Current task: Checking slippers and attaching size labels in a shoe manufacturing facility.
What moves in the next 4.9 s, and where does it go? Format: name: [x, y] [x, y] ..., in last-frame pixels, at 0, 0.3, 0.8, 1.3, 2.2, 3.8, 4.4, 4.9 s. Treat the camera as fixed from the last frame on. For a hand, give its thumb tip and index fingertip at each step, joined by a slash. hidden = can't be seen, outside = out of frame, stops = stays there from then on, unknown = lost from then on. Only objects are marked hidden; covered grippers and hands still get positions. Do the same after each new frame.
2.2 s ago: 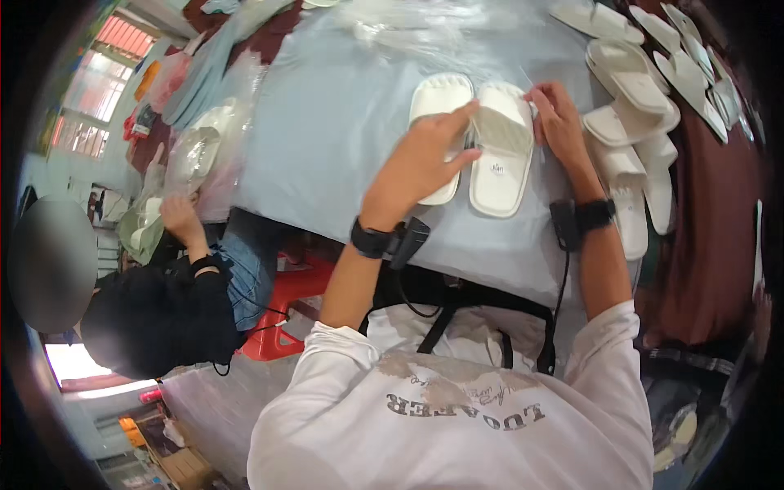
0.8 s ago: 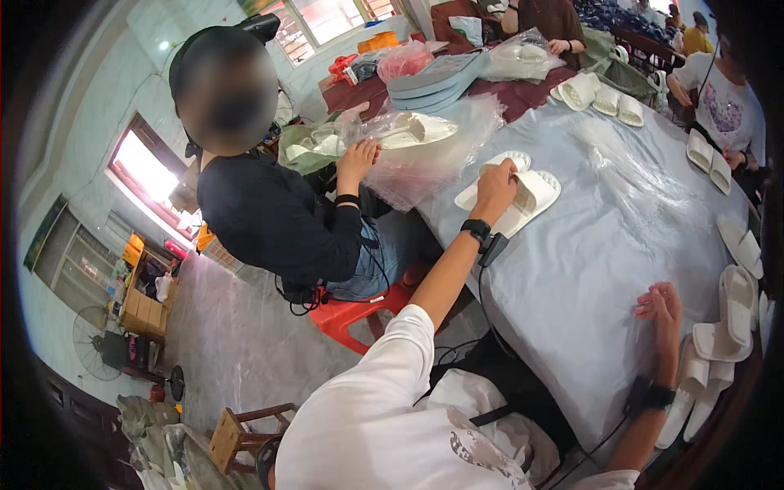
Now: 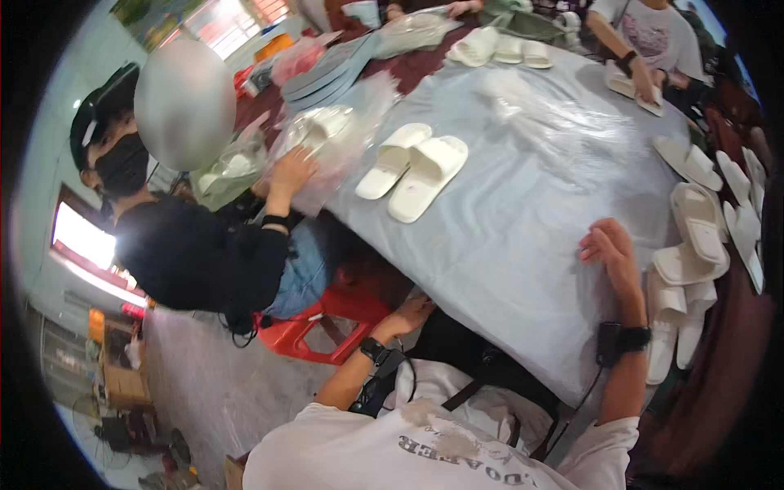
white slide slipper: [699, 222] [699, 222] [699, 222] [699, 222] [699, 222] [699, 222] [699, 222] [712, 202]
left hand: [431, 310]/[435, 299] [436, 301]/[440, 295] [431, 310]/[433, 304] [493, 315]/[511, 283] [432, 303]/[446, 275] [380, 170]/[395, 162] [697, 234]/[698, 208] [700, 222]/[718, 207]
right hand: [600, 223]/[594, 225] [598, 226]/[590, 228] [599, 226]/[592, 229] [598, 223]/[592, 226] [596, 227]/[590, 230] [588, 227]/[582, 230] [605, 219]/[596, 218] [611, 219]/[609, 212]

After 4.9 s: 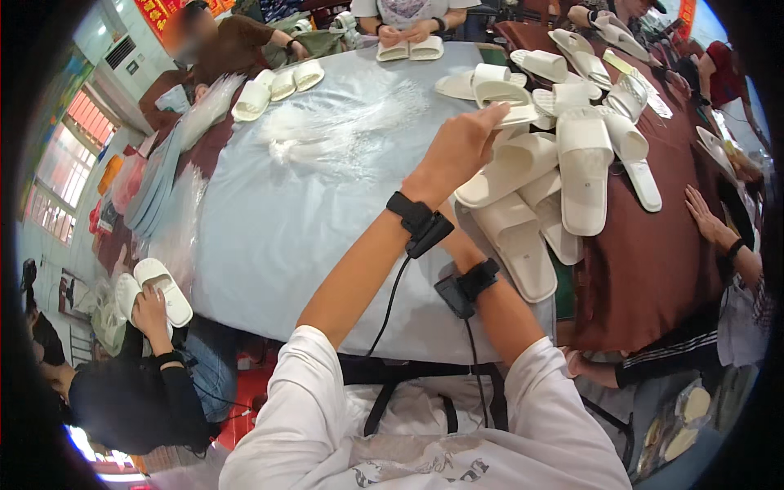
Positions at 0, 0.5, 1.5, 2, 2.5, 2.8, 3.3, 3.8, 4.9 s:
white slide slipper: [507, 104] [473, 115] [422, 196] [422, 193] [418, 223] [429, 237] [424, 242] [425, 242] [416, 243]
white slide slipper: [507, 169] [480, 159] [367, 203] [381, 223] [355, 250] [353, 257] [351, 251] [342, 248] [343, 250]
left hand: [497, 131]/[509, 105] [426, 160]/[443, 123] [391, 263]/[415, 237] [385, 197]/[383, 161] [369, 213]/[368, 192] [373, 213]/[377, 208] [367, 225]/[377, 192] [370, 229]/[378, 197] [392, 224]/[384, 186]
right hand: [408, 186]/[406, 181] [412, 177]/[406, 182] [454, 152]/[418, 162] [441, 154]/[435, 160] [430, 164]/[432, 169] [425, 178]/[432, 179] [425, 175]/[423, 183] [427, 167]/[428, 188] [427, 167]/[424, 182]

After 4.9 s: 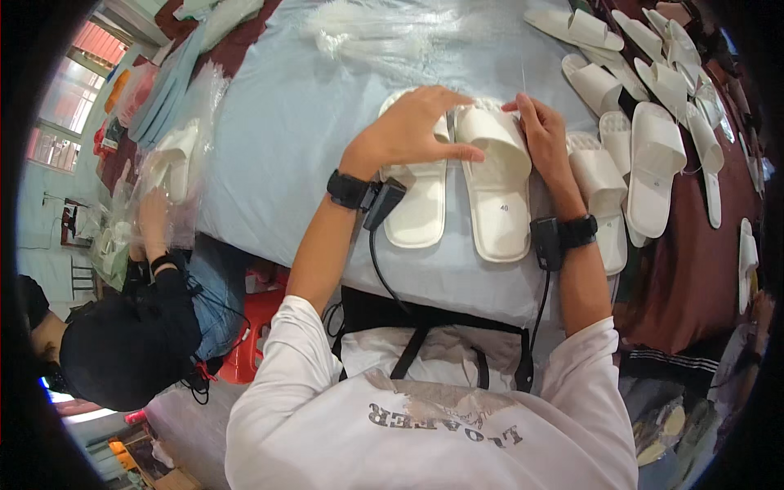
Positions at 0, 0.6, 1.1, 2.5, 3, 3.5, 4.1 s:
white slide slipper: [495, 179] [433, 163] [434, 162] [298, 155] stops
white slide slipper: [414, 171] [370, 181] [360, 157] [254, 158] stops
white slide slipper: [654, 168] [654, 168] [654, 168] [654, 168] [644, 175] [555, 134] [433, 135]
white slide slipper: [707, 159] [707, 159] [707, 159] [707, 159] [707, 159] [631, 206] [527, 183]
left hand: [474, 151]/[468, 104] [403, 138]/[407, 96] [439, 191]/[422, 142] [607, 189]/[609, 155] [652, 155]/[649, 115] [563, 74]/[562, 38] [439, 111]/[452, 77]
right hand: [520, 96]/[507, 111] [513, 99]/[500, 117] [514, 100]/[503, 117] [508, 102]/[505, 98] [503, 101]/[497, 100] [523, 117]/[520, 108] [539, 101]/[533, 96]

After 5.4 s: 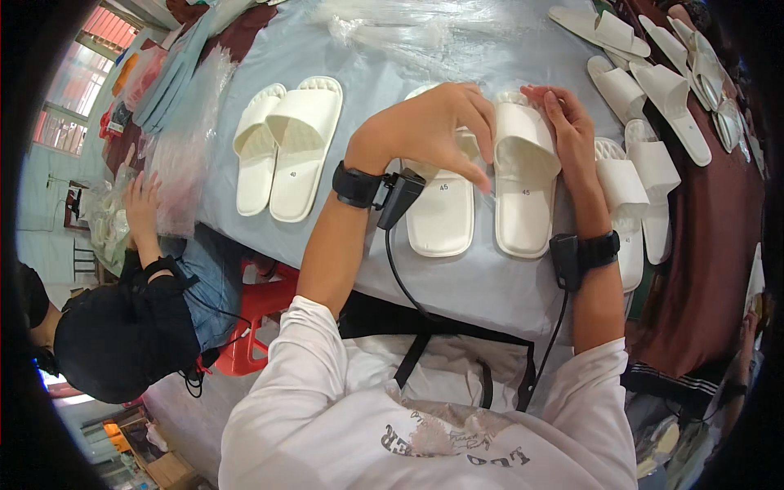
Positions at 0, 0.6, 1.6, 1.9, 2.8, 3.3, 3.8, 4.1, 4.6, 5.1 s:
white slide slipper: [526, 174] [526, 174] [511, 181] stops
left hand: [481, 182]/[486, 156] [481, 190]/[488, 183] [517, 110]/[510, 100] [515, 101]/[514, 95] [519, 104]/[523, 95] [527, 116]/[526, 107] [527, 120]/[524, 114] [529, 119]/[523, 107] [525, 123]/[523, 110] [523, 123]/[520, 113]
right hand: [549, 93]/[534, 91] [551, 91]/[536, 89] [523, 114]/[528, 104] [535, 108]/[534, 101] [538, 105]/[531, 106] [540, 104]/[535, 113] [538, 109]/[535, 118] [543, 106]/[538, 119] [542, 108]/[539, 127] [540, 110]/[536, 127]

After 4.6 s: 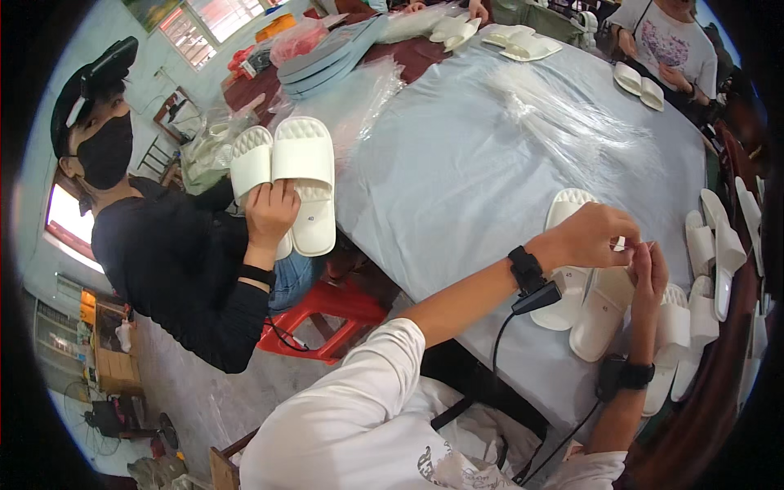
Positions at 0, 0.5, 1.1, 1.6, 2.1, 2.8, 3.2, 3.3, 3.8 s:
left hand: [631, 256]/[633, 245] [629, 255]/[629, 246] [630, 248]/[626, 245] [636, 233]/[629, 230] [597, 408]/[642, 372] [533, 396]/[577, 372] [434, 277]/[461, 244] [369, 203]/[381, 172] [292, 137]/[294, 123]

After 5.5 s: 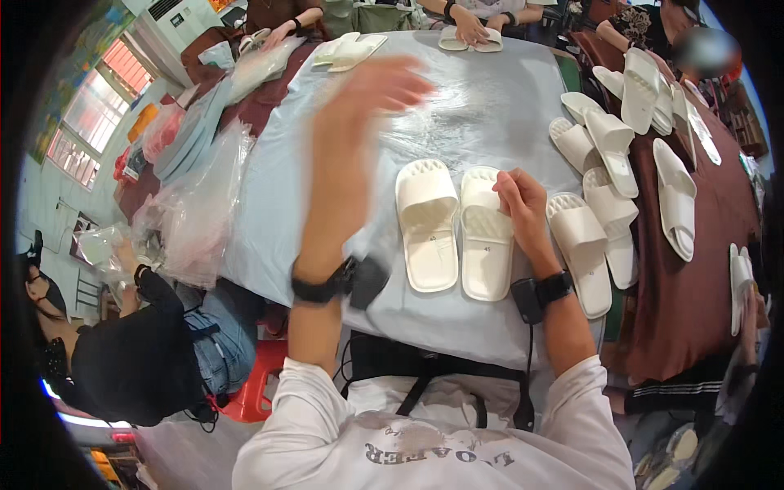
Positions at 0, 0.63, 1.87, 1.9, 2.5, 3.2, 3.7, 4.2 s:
white slide slipper: [428, 224] [428, 224] [428, 224] [428, 224] [428, 224] [428, 240] [369, 261] [275, 226]
white slide slipper: [486, 233] [486, 233] [486, 233] [486, 233] [486, 233] [488, 235] [419, 252] [316, 226]
thin clear plastic tie: [503, 174] [498, 168] [483, 171] [482, 170] [489, 171] hidden hidden hidden
left hand: [367, 125]/[386, 113] [479, 174]/[483, 168] [482, 176]/[480, 173] [481, 176]/[479, 174] [482, 183]/[483, 173] [481, 201]/[476, 176] [398, 231]/[391, 195] [292, 213]/[282, 199]
right hand: [499, 176]/[496, 195] [511, 170]/[505, 170] [490, 174]/[489, 172] [489, 174]/[488, 172] [492, 173]/[487, 176] [517, 161]/[504, 164] [525, 159]/[513, 164] [516, 164]/[507, 170]

